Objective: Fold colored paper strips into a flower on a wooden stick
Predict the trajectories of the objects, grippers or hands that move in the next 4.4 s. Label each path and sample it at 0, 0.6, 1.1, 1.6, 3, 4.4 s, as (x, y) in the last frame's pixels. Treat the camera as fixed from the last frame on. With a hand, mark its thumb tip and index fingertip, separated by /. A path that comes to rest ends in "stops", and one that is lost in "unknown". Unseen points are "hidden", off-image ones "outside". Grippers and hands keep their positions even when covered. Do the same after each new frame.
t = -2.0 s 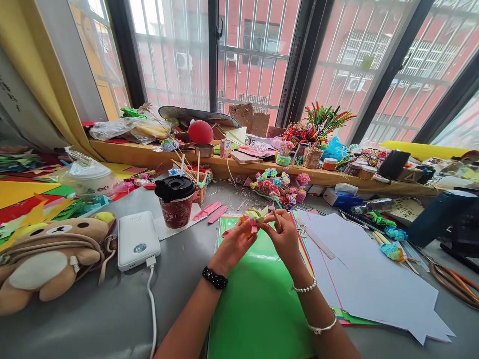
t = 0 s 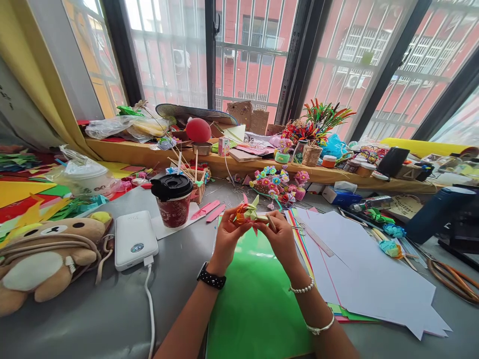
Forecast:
multicolored folded paper flower: (246, 213) (247, 215) (245, 218) (246, 223) (242, 222) (245, 226)
thin wooden stick: (270, 222) (271, 224) (269, 235) (267, 236) (271, 227) (270, 237)
left hand: (252, 223)/(242, 208) (255, 228)/(245, 206) (249, 230)/(245, 210) (251, 238)/(247, 215) (251, 232)/(245, 214) (254, 237)/(250, 220)
right hand: (255, 222)/(254, 227) (258, 224)/(257, 220) (255, 229)/(253, 224) (255, 230)/(253, 231) (260, 224)/(260, 226) (250, 235)/(252, 235)

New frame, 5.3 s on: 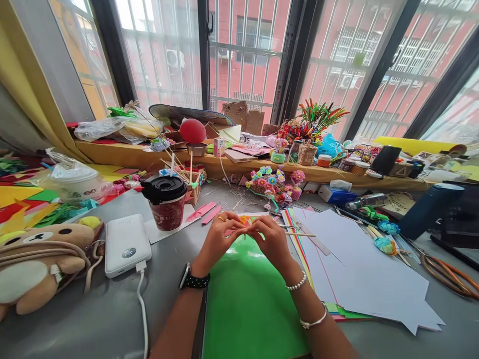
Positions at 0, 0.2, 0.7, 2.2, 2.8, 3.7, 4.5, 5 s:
thin wooden stick: (274, 231) (271, 233) (272, 233) (269, 232) (265, 235) stops
left hand: (246, 229)/(247, 229) (245, 228)/(246, 228) (247, 231)/(249, 232) (224, 209)/(238, 213) (239, 217)/(246, 220) (233, 213)/(243, 215) stops
right hand: (248, 230)/(248, 234) (247, 230)/(248, 230) (249, 229)/(251, 233) (252, 227)/(252, 231) (243, 234)/(244, 236) stops

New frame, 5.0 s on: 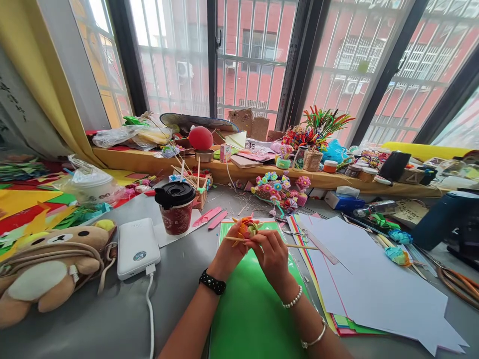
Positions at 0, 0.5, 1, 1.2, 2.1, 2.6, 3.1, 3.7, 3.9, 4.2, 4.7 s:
multicolored folded paper flower: (248, 228) (249, 230) (250, 230) (250, 231) (245, 232) (244, 233) (242, 233) (246, 235) (248, 232) (256, 231) (254, 237)
thin wooden stick: (269, 243) (271, 245) (272, 244) (272, 245) (267, 249) (265, 247) (266, 246) (272, 234) (274, 233) (276, 232) (278, 235)
left hand: (242, 221)/(253, 220) (245, 223)/(255, 220) (245, 223)/(255, 222) (246, 223)/(256, 222) (241, 221)/(251, 221) (238, 220)/(250, 223) (239, 223)/(246, 222) (241, 225)/(250, 220) (243, 237)/(245, 210) (252, 247)/(248, 214) (254, 249)/(255, 222)
right hand: (249, 241)/(250, 241) (250, 245)/(250, 246) (251, 245)/(251, 244) (251, 245)/(251, 244) (249, 242)/(249, 245) (248, 241)/(248, 246) (249, 241)/(249, 239) (248, 244)/(252, 225) (251, 241)/(255, 224) (256, 240)/(259, 223) (256, 246)/(256, 229)

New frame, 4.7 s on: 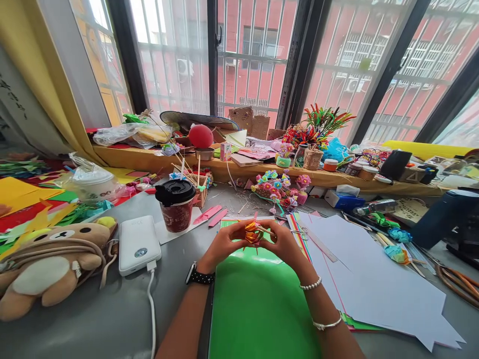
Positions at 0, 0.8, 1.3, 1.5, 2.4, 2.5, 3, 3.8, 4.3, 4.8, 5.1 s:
multicolored folded paper flower: (253, 234) (253, 235) (252, 233) (252, 234) (251, 231) (251, 231) (249, 227) (248, 216) (250, 219) (250, 223) (253, 223)
left hand: (253, 246)/(254, 220) (252, 246)/(254, 223) (251, 242)/(253, 219) (251, 242)/(253, 222) (251, 241)/(253, 219) (251, 240)/(253, 220) (249, 237)/(250, 217) (245, 228)/(237, 206) (252, 231)/(244, 216) (252, 230)/(253, 229) (252, 231)/(255, 228)
right hand: (255, 243)/(255, 226) (252, 242)/(253, 231) (253, 240)/(254, 229) (253, 238)/(253, 230) (252, 238)/(252, 228) (252, 238)/(252, 229) (253, 238)/(254, 222) (262, 226)/(261, 228) (263, 225)/(264, 231) stops

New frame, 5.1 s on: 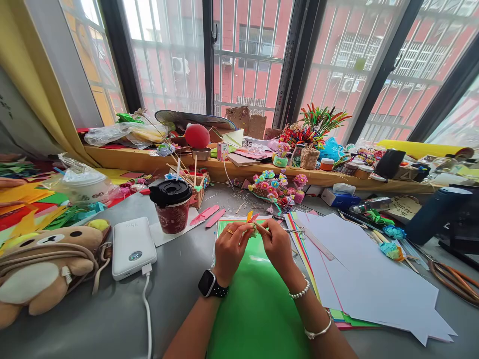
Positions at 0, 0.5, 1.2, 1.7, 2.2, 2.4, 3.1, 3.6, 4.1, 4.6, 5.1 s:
multicolored folded paper flower: (251, 223) (252, 223) (253, 231) (257, 248) (255, 249) (255, 250) (256, 258) (258, 257) (257, 252) (257, 249) (255, 244)
left hand: (250, 232)/(253, 229) (251, 232)/(253, 230) (249, 231)/(251, 232) (254, 238)/(254, 238) (256, 239)/(253, 237) (255, 239)/(252, 238) (257, 243)/(252, 241) (257, 244)/(254, 242) (255, 242)/(250, 242) (252, 238)/(253, 238) (251, 237)/(252, 238)
right hand: (260, 227)/(260, 234) (260, 227)/(259, 234) (255, 231)/(254, 230) (258, 235)/(254, 235) (259, 235)/(255, 237) (258, 234)/(257, 239) (254, 237)/(263, 244) (257, 240)/(261, 243) (257, 238)/(259, 241) stops

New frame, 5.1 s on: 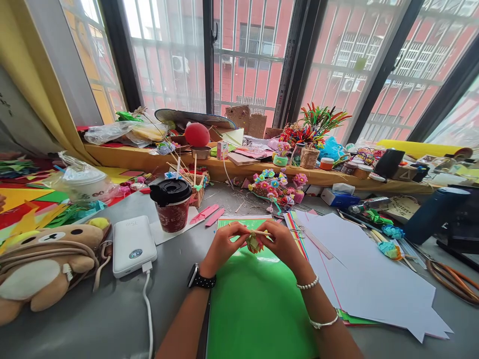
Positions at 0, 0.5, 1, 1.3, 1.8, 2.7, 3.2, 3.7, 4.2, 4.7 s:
left hand: (251, 236)/(252, 237) (249, 235)/(251, 236) (249, 235)/(251, 234) (248, 236)/(249, 237) (250, 235)/(244, 231) (247, 229)/(241, 216) (256, 240)/(257, 231) (258, 243)/(258, 235) (258, 242)/(256, 237) (257, 239)/(254, 236)
right hand: (258, 235)/(257, 238) (257, 236)/(255, 238) (257, 236)/(255, 236) (257, 237)/(254, 237) (258, 238)/(246, 230) (261, 230)/(252, 228) (262, 231)/(258, 225) (261, 232)/(256, 227) (261, 233)/(253, 230) (258, 234)/(252, 230)

